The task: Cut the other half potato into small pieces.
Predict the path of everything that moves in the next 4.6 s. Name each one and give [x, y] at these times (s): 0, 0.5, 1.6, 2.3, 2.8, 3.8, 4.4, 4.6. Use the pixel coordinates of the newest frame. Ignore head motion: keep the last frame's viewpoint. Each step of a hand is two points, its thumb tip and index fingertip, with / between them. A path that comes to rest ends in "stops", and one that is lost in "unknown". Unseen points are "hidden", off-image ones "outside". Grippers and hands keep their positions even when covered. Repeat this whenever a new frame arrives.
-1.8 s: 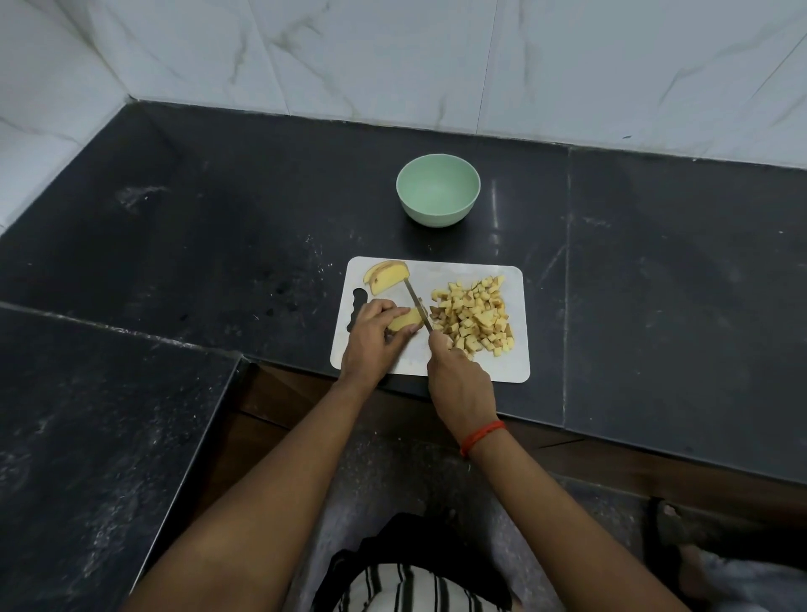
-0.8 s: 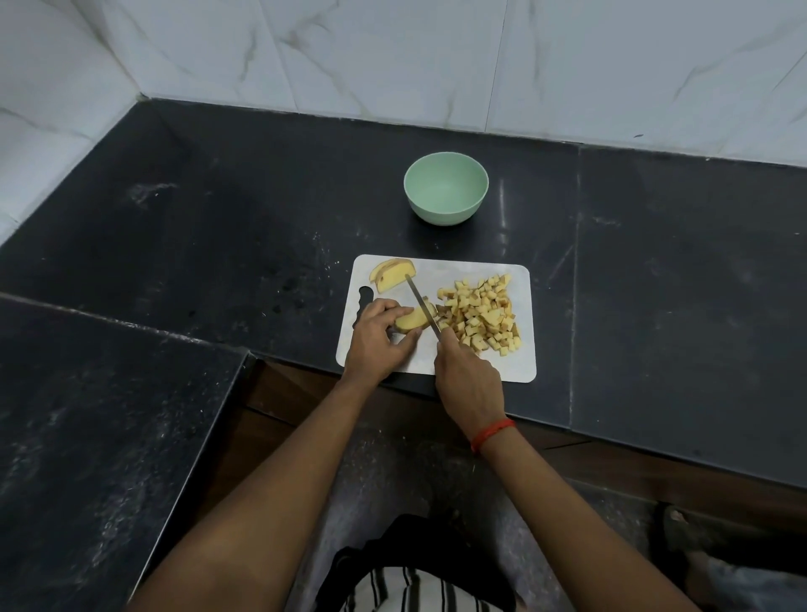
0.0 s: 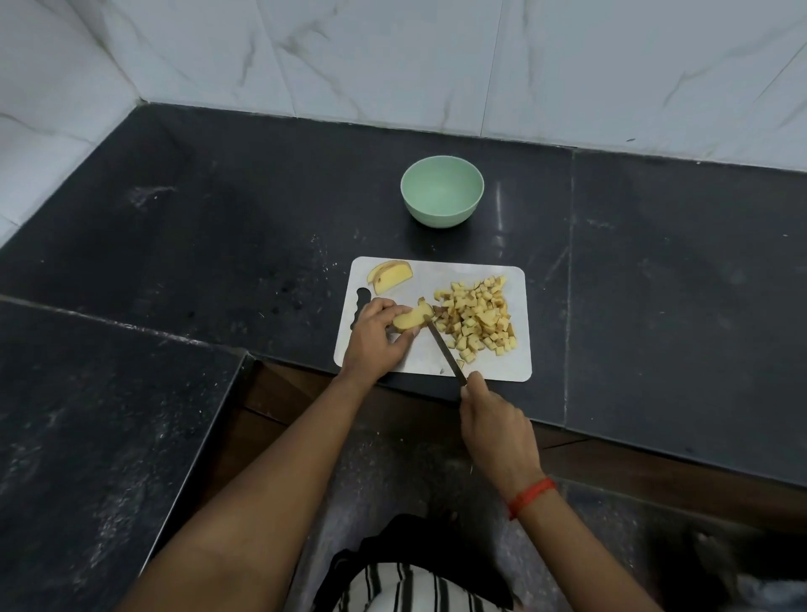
kitchen knife with black handle: [453, 362] [424, 322] [442, 353] [417, 320] [434, 357] [413, 335] [408, 322] [405, 323]
left hand: [415, 330]/[408, 311] [409, 329]/[401, 312] [408, 330]/[396, 314] [404, 331]/[402, 324] stops
right hand: [464, 391]/[471, 397] [435, 349]/[438, 347] [450, 386]/[454, 388] [431, 350]/[431, 333] [449, 396]/[448, 383] [428, 378]/[424, 356] [421, 357]/[422, 344] [420, 358]/[418, 341]

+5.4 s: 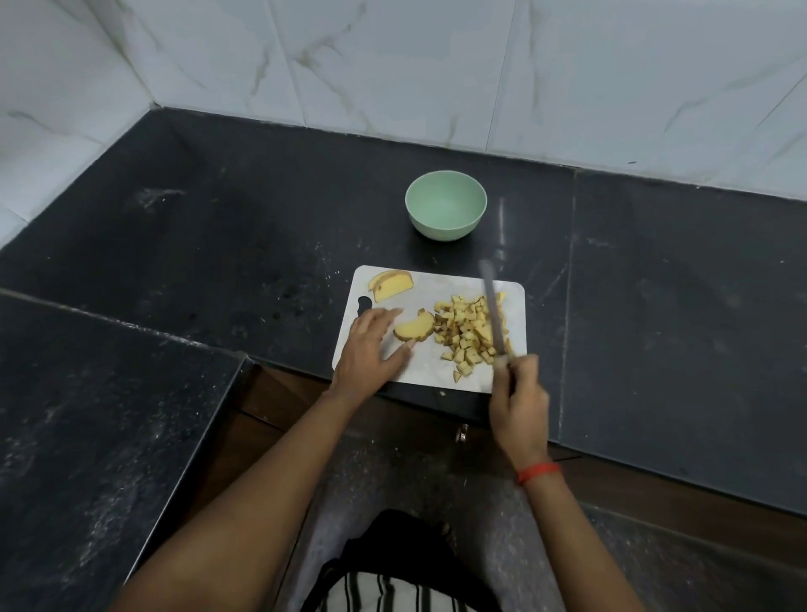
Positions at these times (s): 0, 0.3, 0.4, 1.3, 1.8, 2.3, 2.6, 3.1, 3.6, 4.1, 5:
kitchen knife with black handle: [497, 331] [514, 321] stops
left hand: [411, 340]/[401, 311] [435, 337]/[432, 305] [433, 334]/[431, 310] [412, 313]/[419, 289] [400, 362]/[393, 340] [441, 347]/[442, 320] [410, 334]/[419, 317] [361, 379]/[348, 363] [415, 331]/[413, 314] [379, 291]/[386, 273] [380, 285]/[387, 271]
right hand: [498, 363]/[503, 373] [515, 347]/[519, 358] stops

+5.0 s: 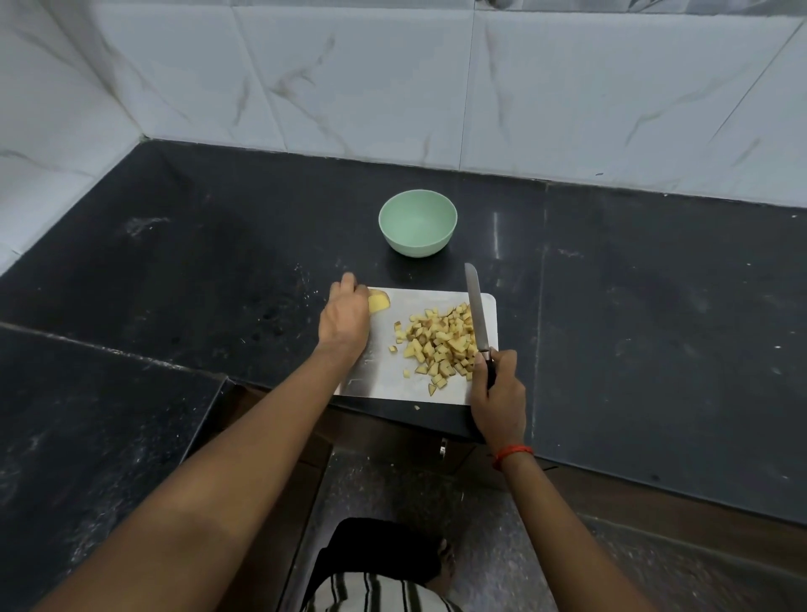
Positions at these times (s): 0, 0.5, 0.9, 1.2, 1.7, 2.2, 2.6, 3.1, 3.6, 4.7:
kitchen knife with black handle: [479, 332] [480, 332] [480, 332] [476, 333] [406, 352] [396, 349] [390, 343] [385, 340] [393, 375] [381, 343]
yellow potato slice: [375, 302] [385, 338] [379, 343] stops
left hand: [355, 303]/[361, 289] [389, 352]/[380, 328] [380, 360]/[386, 324] [364, 373]/[383, 330] [382, 372]/[373, 365] [393, 364]/[382, 344] [383, 365]/[382, 351] [381, 365]/[382, 352] [380, 359]/[384, 358] [370, 358]/[374, 355]
right hand: [480, 359]/[489, 369] [480, 359]/[489, 369] [479, 358]/[488, 369] [478, 358]/[486, 368] [409, 379]/[414, 374] [397, 370]/[401, 368] [392, 375]/[397, 357] [390, 376]/[387, 354] [404, 414]/[399, 395] [389, 381]/[384, 355]

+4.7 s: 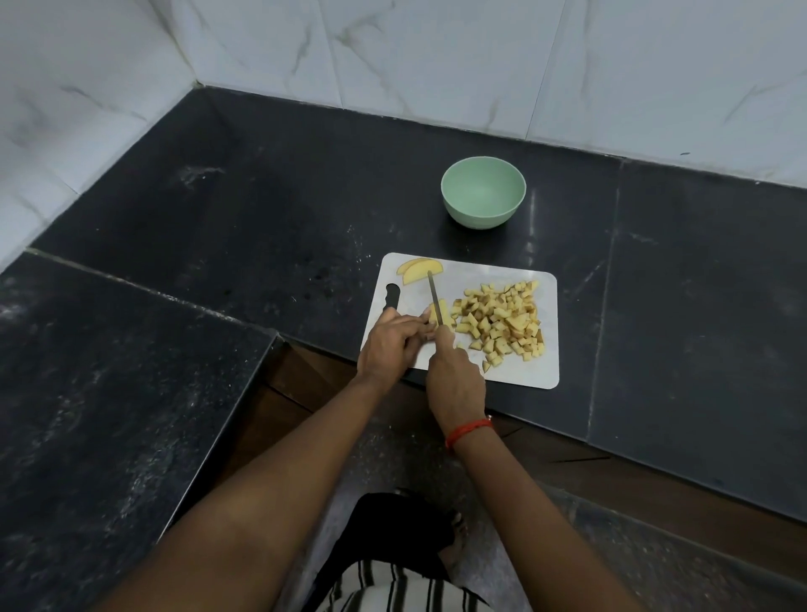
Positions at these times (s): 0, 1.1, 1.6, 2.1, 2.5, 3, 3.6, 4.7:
kitchen knife with black handle: [439, 314] [497, 306] [501, 305] [495, 306] [462, 322] [471, 328] [446, 316] [457, 333]
yellow potato slice: [440, 317] [440, 321] [423, 317] [429, 318] stops
left hand: [423, 329]/[426, 327] [416, 316]/[456, 295] [431, 332]/[414, 302] [436, 329]/[426, 307] stops
right hand: [444, 354]/[439, 327] [497, 334]/[498, 344] [498, 331]/[500, 341] [493, 333]/[496, 340] [466, 347]/[468, 348] [476, 357]/[476, 345] [457, 351]/[455, 330] [465, 366]/[465, 354]

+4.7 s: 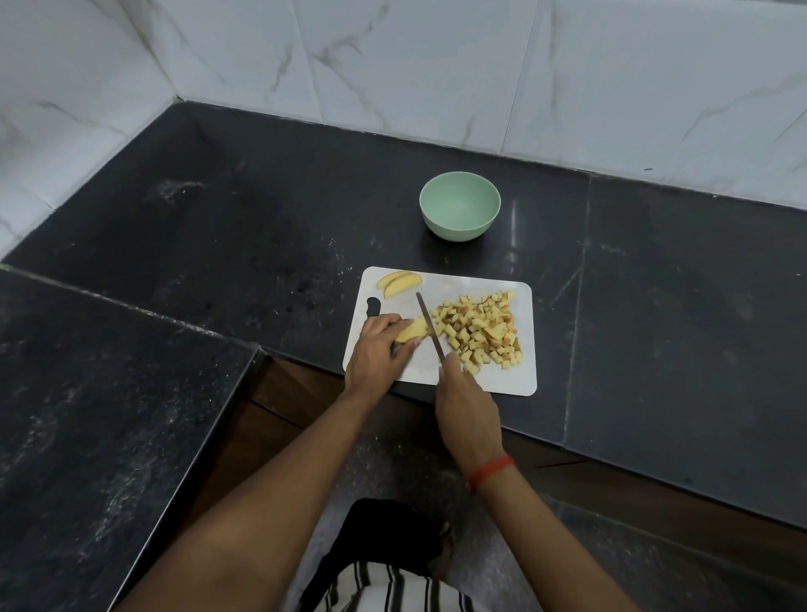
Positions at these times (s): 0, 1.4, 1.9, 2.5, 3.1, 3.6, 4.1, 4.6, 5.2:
kitchen knife with black handle: [436, 343] [425, 352] [419, 340] [430, 374] [427, 348] [418, 347] [412, 330] [412, 332] [433, 356]
right hand: [445, 376]/[444, 363] [435, 389]/[434, 380] [426, 370]/[427, 360] [441, 439]/[443, 415] [434, 380]/[436, 374] [429, 378]/[428, 370] [427, 366]/[426, 348] [428, 382]/[426, 360] [451, 400]/[448, 383]

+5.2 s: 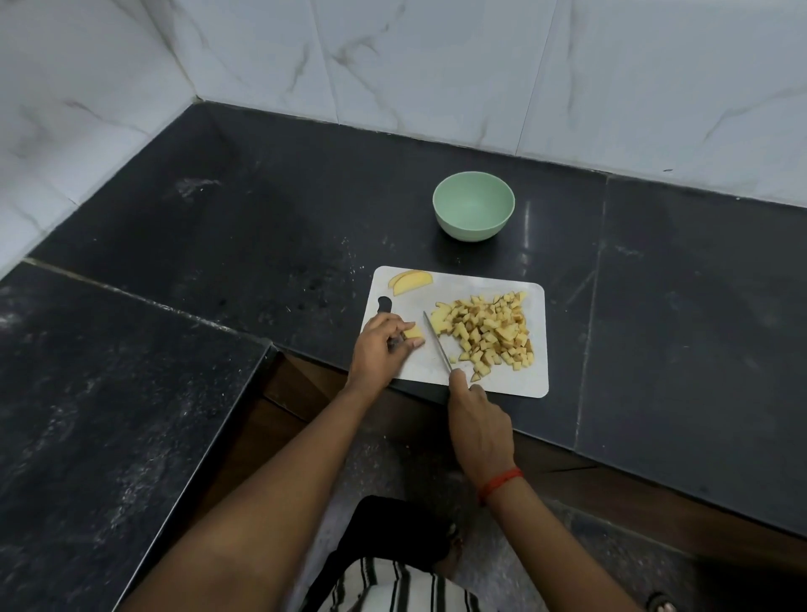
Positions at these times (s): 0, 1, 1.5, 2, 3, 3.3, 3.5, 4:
kitchen knife with black handle: [444, 356] [425, 342] [426, 346] [444, 360] [417, 334] [427, 358] [434, 367] [507, 317]
left hand: [419, 341]/[410, 326] [410, 338]/[409, 339] [404, 339]/[409, 339] [407, 341]/[408, 334] [394, 340]/[405, 340] [395, 341]/[404, 341] [400, 338]/[404, 339] [431, 352]/[424, 321]
right hand: [461, 400]/[458, 383] [438, 374]/[441, 365] [440, 376]/[437, 360] [453, 389]/[457, 386] [432, 376]/[428, 354] [443, 396]/[435, 375] [450, 404]/[446, 389] [509, 341]/[514, 353]

